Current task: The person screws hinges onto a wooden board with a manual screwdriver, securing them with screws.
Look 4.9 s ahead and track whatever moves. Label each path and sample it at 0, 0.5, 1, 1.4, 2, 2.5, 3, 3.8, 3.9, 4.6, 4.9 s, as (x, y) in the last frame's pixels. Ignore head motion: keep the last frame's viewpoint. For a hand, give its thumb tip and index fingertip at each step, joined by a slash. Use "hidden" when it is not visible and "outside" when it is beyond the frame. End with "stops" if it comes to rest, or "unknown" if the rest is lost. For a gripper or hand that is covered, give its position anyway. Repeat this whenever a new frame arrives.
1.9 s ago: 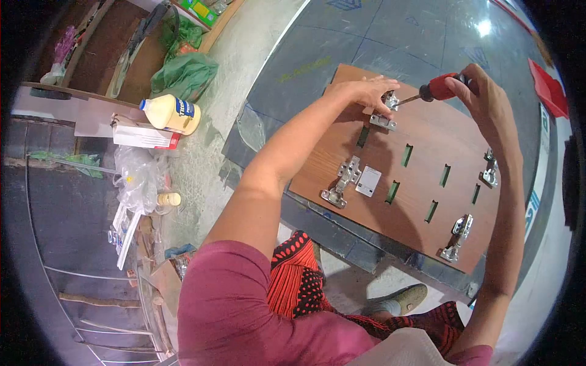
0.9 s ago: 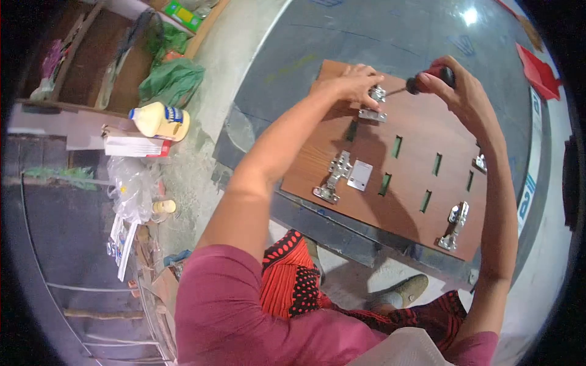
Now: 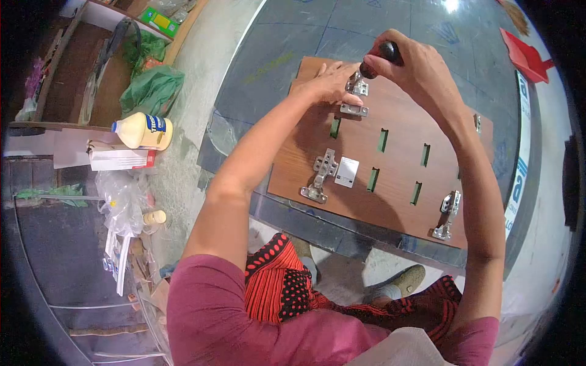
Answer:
red and black screwdriver: (376, 60) (376, 56) (381, 54) (366, 66) (354, 85) (373, 68) (363, 75) (367, 77) (367, 76) (439, 164) (424, 167)
silver metal cabinet hinge: (320, 176) (320, 176) (320, 176) (320, 176) (320, 176) (320, 176) (320, 176) (320, 176) (323, 170) (334, 175) (348, 175)
left hand: (360, 108)/(359, 64) (358, 105)/(357, 74) (359, 105)/(358, 71) (361, 106)/(358, 70) (361, 106)/(360, 71) (361, 105)/(363, 70) (361, 104)/(359, 72) (322, 189)/(311, 156) (323, 192)/(314, 158) (335, 190)/(325, 178) (346, 189)/(338, 177)
right hand: (368, 60)/(382, 53) (381, 48)/(383, 27) (381, 41)/(388, 31) (372, 42)/(372, 43) (373, 40)/(389, 41) (384, 48)/(394, 48) (357, 61)/(383, 57) (374, 45)/(392, 53) (377, 43)/(395, 51) (471, 147)/(471, 137) (445, 160)/(449, 151)

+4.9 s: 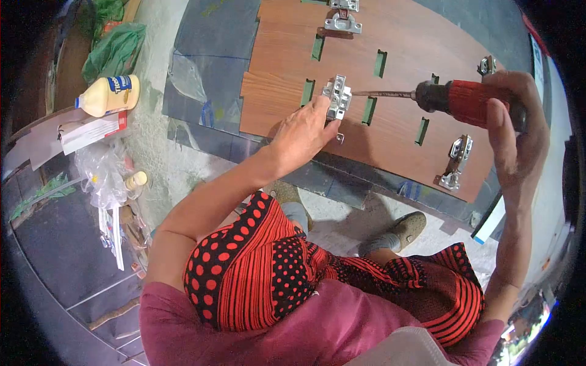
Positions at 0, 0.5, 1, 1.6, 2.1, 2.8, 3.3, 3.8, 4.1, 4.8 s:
red and black screwdriver: (451, 99) (414, 102) (406, 110) (407, 135) (423, 83) (376, 95) (366, 106) (385, 96) (380, 109) (401, 118)
left hand: (336, 122)/(325, 107) (338, 123)/(326, 110) (339, 124)/(324, 113) (342, 135)/(333, 118) (339, 130)/(328, 112) (339, 119)/(321, 112) (340, 120)/(321, 113) (341, 122)/(321, 113) (340, 122)/(322, 112) (345, 121)/(323, 111)
right hand: (486, 95)/(484, 84) (436, 110)/(453, 83) (404, 146)/(441, 92) (391, 160)/(389, 115) (427, 113)/(419, 57) (390, 126)/(396, 54) (390, 145)/(386, 74) (395, 128)/(406, 60) (397, 147)/(403, 78) (410, 150)/(408, 78)

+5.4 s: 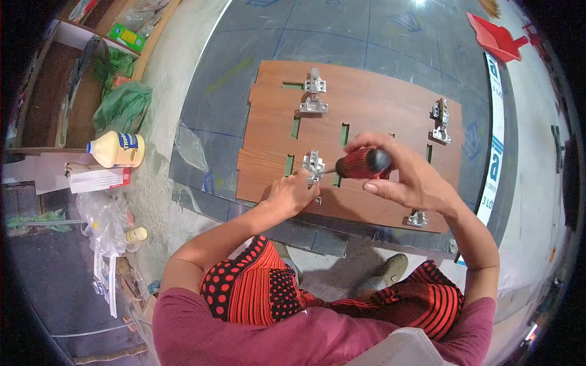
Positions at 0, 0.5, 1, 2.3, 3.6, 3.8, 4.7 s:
red and black screwdriver: (354, 166) (354, 174) (357, 165) (354, 159) (319, 145) (321, 139) (307, 155)
silver metal cabinet hinge: (312, 169) (313, 170) (312, 171) (312, 172) (311, 181) (313, 179) (312, 183)
right hand: (364, 189)/(363, 148) (357, 202)/(355, 158) (361, 179)/(367, 145) (352, 184)/(352, 143) (313, 171)/(310, 129) (317, 160)/(309, 122) (312, 184)/(302, 137)

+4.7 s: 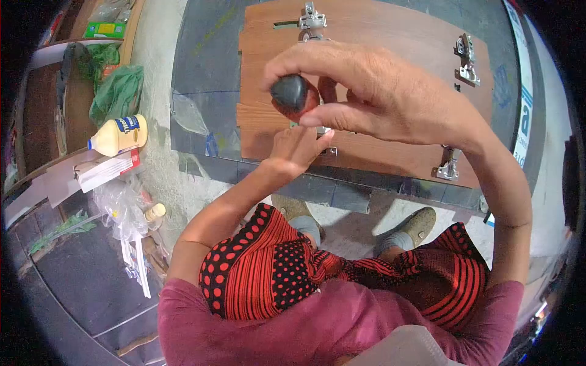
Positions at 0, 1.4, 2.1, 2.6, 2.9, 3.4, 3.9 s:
red and black screwdriver: (294, 97) (354, 79) (332, 93) (342, 115) (341, 114) (349, 107) (330, 99)
silver metal cabinet hinge: (323, 132) (321, 120) stops
right hand: (308, 139)/(283, 73) (337, 105)/(333, 60) (335, 132)/(313, 58) (350, 151)/(333, 82) (358, 151)/(342, 83) (358, 152)/(346, 84) (336, 128)/(325, 67)

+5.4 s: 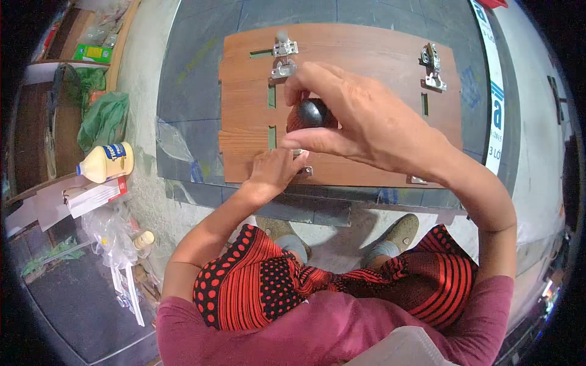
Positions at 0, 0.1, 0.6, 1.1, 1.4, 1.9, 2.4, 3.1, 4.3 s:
red and black screwdriver: (309, 117) (304, 123) (307, 114) (322, 98) (324, 117) (308, 115) (319, 136) (322, 125) (327, 103)
right hand: (295, 143)/(299, 103) (299, 145)/(302, 107) (304, 139)/(301, 96) (308, 124)/(309, 91) (314, 139)/(317, 113) (310, 134)/(315, 101) (320, 167)/(318, 115) (323, 163)/(311, 109) (330, 105)/(332, 70)

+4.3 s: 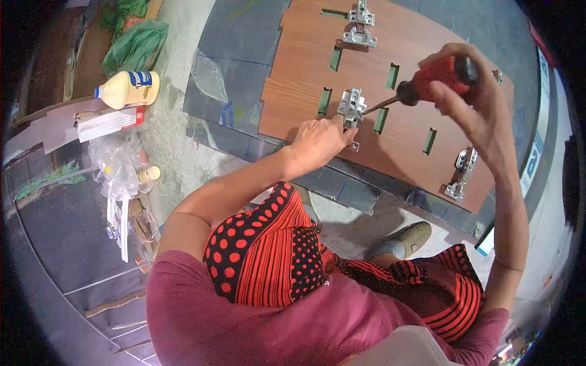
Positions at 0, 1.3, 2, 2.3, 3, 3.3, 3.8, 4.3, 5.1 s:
red and black screwdriver: (423, 86) (396, 101) (495, 78) (480, 46) (446, 19) (427, 8) outside outside outside
left hand: (353, 133)/(335, 127) (355, 134)/(336, 128) (348, 118)/(322, 112) (378, 21)/(350, 14) (377, 25)/(359, 21) (381, 31)/(357, 27) (373, 36)/(356, 36) stops
right hand: (429, 89)/(434, 57) (387, 129)/(397, 69) (525, 78)/(510, 65) (501, 36)/(496, 41) (449, 7)/(458, 12) outside outside outside outside

